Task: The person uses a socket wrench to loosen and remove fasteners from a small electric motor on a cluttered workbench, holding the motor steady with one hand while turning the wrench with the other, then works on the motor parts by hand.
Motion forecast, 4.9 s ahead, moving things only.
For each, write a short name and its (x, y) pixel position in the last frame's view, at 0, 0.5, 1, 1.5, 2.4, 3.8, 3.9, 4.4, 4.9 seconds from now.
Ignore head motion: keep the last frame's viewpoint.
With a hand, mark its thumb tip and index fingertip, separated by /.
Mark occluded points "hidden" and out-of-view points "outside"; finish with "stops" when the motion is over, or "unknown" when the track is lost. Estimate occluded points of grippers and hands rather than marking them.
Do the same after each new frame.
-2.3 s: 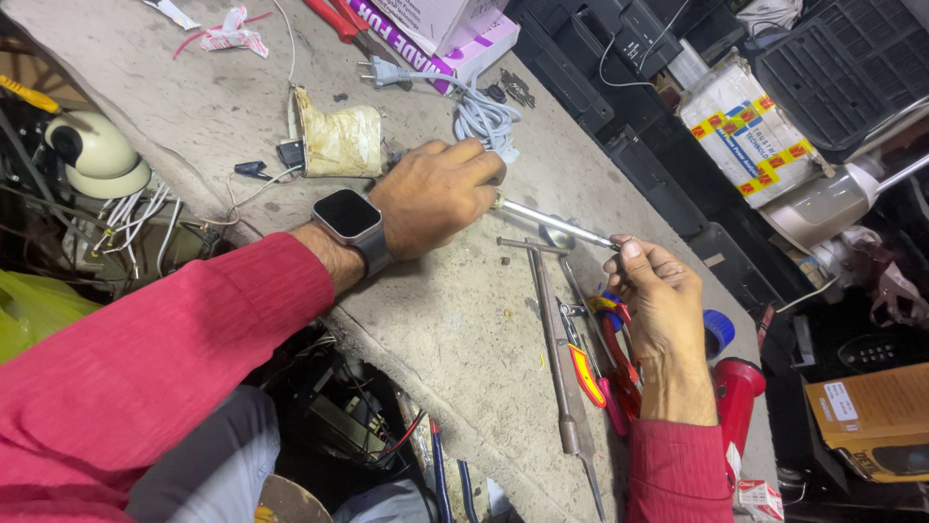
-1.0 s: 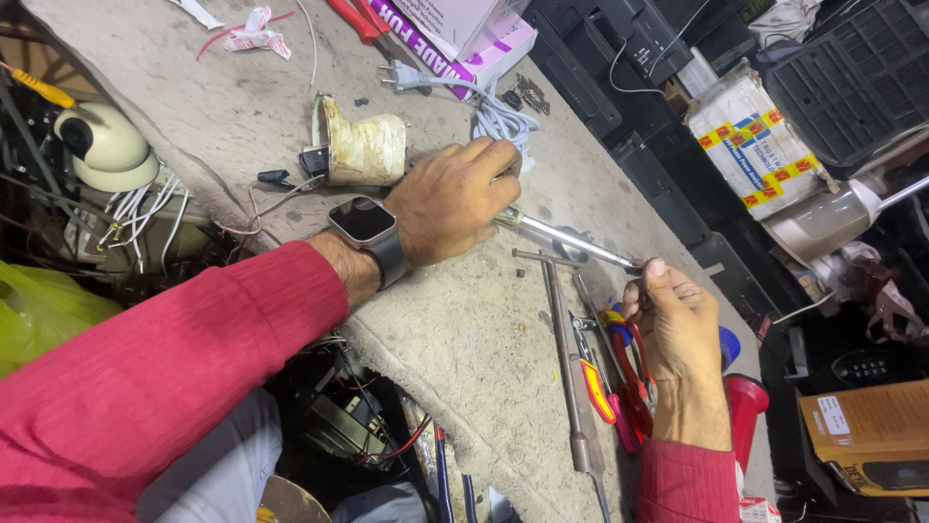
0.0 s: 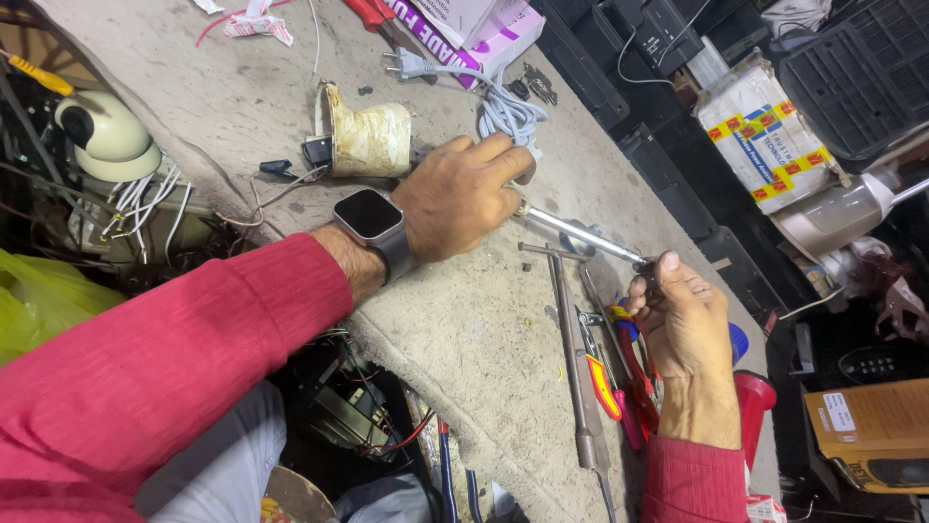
left hand: (509, 204)/(499, 207) (507, 206)/(503, 201) (504, 219)/(506, 191) (510, 207)/(502, 206) (501, 214)/(528, 173) (501, 209)/(513, 192) (500, 214)/(513, 190) (502, 212)/(502, 202) (502, 214)/(500, 207)
right hand: (672, 255)/(648, 269) (675, 253)/(654, 268) (677, 253)/(654, 273) (687, 244)/(650, 277) (649, 276)/(645, 264) (661, 270)/(659, 254) (662, 270)/(657, 258) (668, 261)/(650, 264) (668, 263)/(651, 265)

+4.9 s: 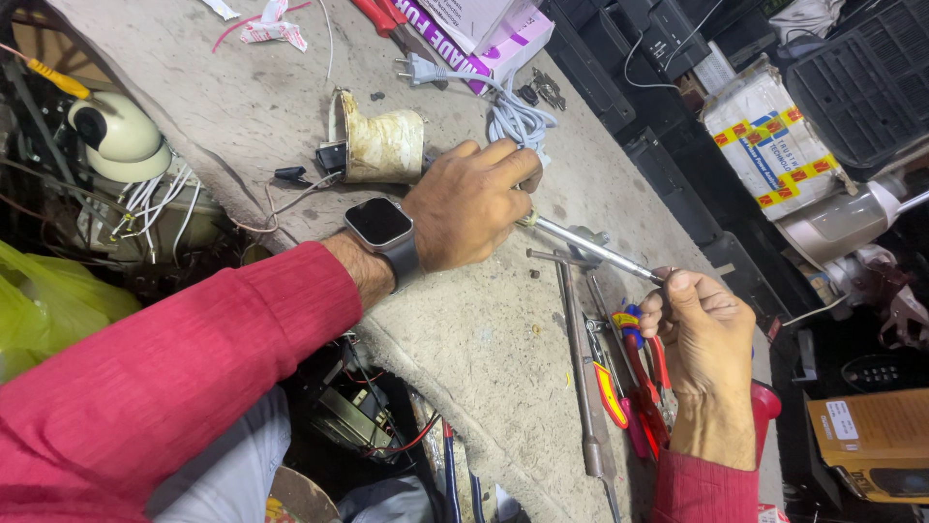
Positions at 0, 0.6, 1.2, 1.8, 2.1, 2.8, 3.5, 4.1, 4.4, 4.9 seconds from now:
left hand: (511, 222)/(509, 216) (513, 222)/(515, 201) (510, 226)/(514, 206) (511, 218)/(514, 213) (512, 216)/(513, 208) (516, 215)/(515, 219) (506, 233)/(514, 197) (506, 233)/(512, 200) stops
right hand: (677, 273)/(658, 275) (661, 285)/(665, 259) (673, 272)/(660, 295) (674, 274)/(654, 293) (677, 274)/(658, 291) (678, 272)/(657, 290) (670, 278)/(655, 284) (670, 276)/(655, 273) (654, 293)/(659, 276) (660, 293)/(652, 292)

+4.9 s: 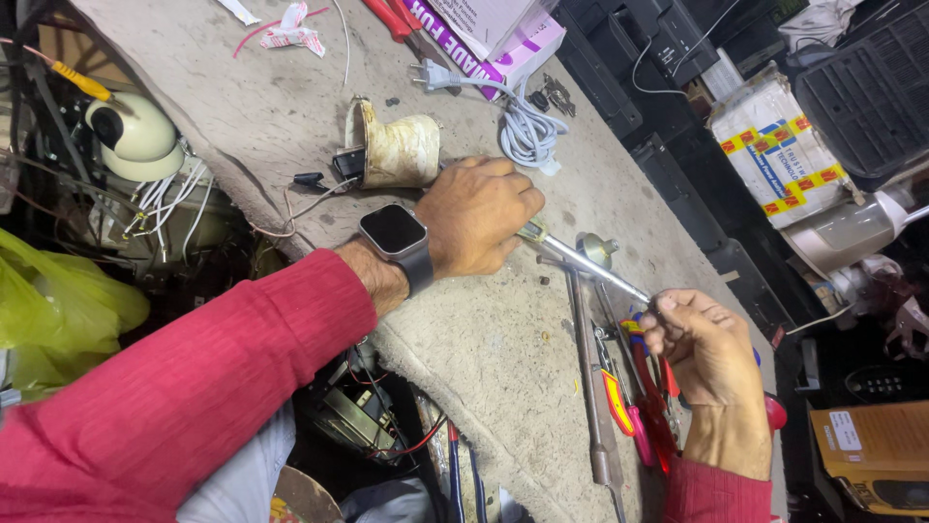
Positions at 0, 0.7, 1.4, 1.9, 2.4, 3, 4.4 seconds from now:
small electric motor with long steel shaft: (550, 244) (546, 246) (538, 254) (538, 322) (538, 356) (540, 360) (546, 363)
stained cream plastic motor housing: (396, 150) (396, 150) (396, 150) (416, 175) (416, 202) stops
left hand: (510, 240)/(522, 212) (508, 245)/(524, 214) (499, 251)/(518, 214) (496, 304)/(519, 280) (492, 334)/(524, 314) (503, 351)/(523, 316) (499, 353)/(522, 320)
right hand: (669, 303)/(661, 302) (668, 316)/(661, 317) (634, 349)/(649, 333) (635, 499)/(652, 482) outside outside outside

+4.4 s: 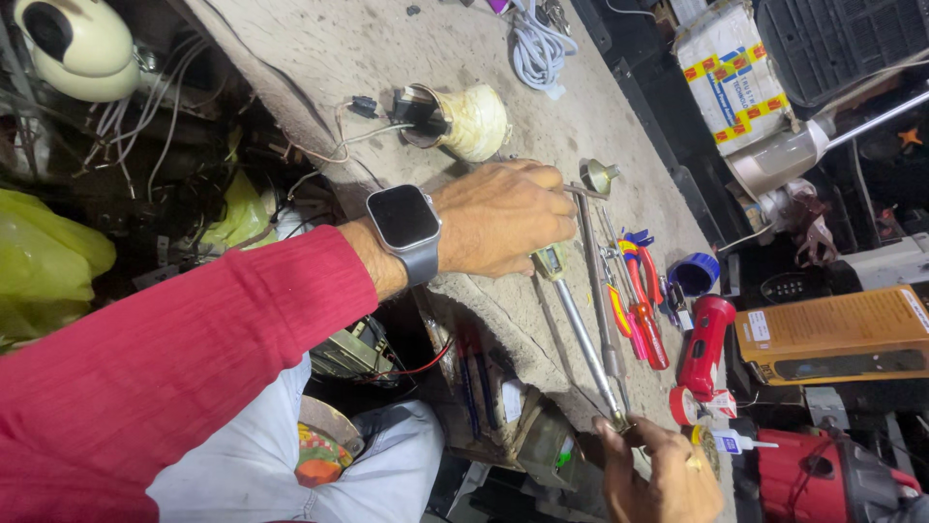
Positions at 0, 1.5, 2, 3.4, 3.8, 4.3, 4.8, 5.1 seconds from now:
small electric motor with long steel shaft: (559, 282) (539, 281) stops
left hand: (526, 274)/(550, 241) (519, 280)/(549, 240) (511, 285)/(559, 251) (488, 338)/(528, 264) stops
right hand: (616, 428)/(612, 423) (590, 440)/(622, 412) (578, 428)/(590, 410) (586, 420)/(579, 404) (609, 428)/(580, 410) (597, 426)/(579, 406) (590, 427)/(581, 411) (601, 427)/(582, 407)

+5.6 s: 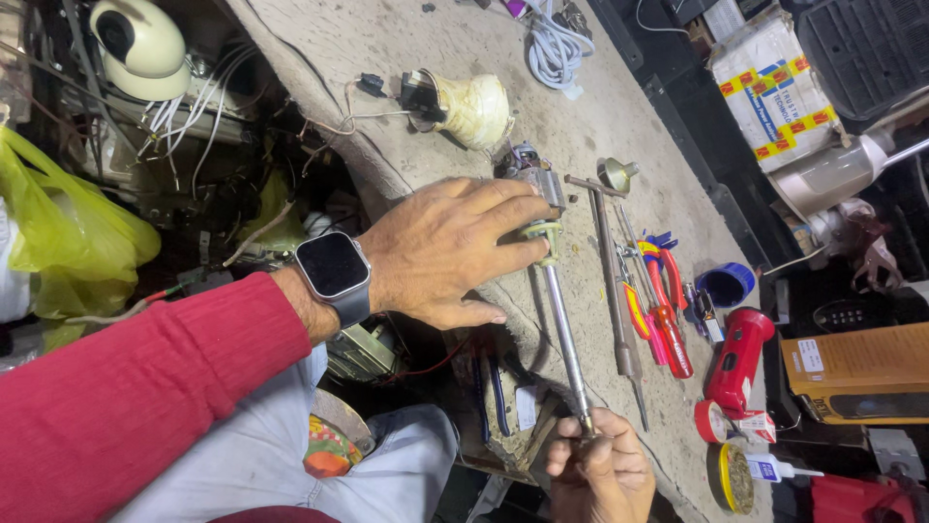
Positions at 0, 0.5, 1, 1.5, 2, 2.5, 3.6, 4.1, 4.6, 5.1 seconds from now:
right hand: (608, 442)/(593, 414) (613, 430)/(577, 422) (545, 422)/(590, 413) (564, 428)/(569, 412) (543, 425)/(575, 419) (555, 430)/(565, 418) (588, 433)/(528, 417) (545, 427)/(591, 417) (584, 437)/(563, 419) (603, 436)/(546, 423)

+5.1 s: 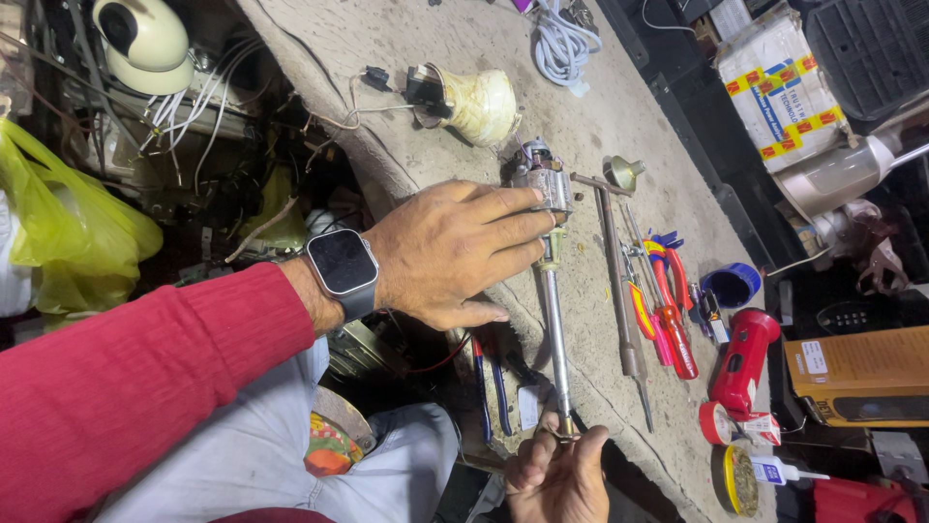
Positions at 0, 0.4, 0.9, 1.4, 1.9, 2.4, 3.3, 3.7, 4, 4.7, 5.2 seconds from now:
small electric motor with long steel shaft: (549, 276) (551, 275) (556, 274) (554, 277) (557, 279) (559, 281) (573, 277) (575, 280) (573, 282) (567, 282) (566, 280)
left hand: (496, 321)/(534, 247) (498, 319)/(537, 246) (497, 321)/(537, 244) (528, 276)/(568, 243) (528, 279)/(573, 241) (528, 280)/(573, 242) (534, 269)/(579, 230) (534, 269)/(570, 233) stops
right hand: (606, 437)/(549, 423) (570, 429)/(587, 421) (563, 422)/(604, 426) (563, 428)/(590, 421) (579, 444)/(586, 439) (584, 451)/(577, 443) (648, 459)/(620, 453) (619, 448)/(642, 433) (596, 453)/(645, 438) (618, 438)/(602, 432) (602, 437)/(606, 427)

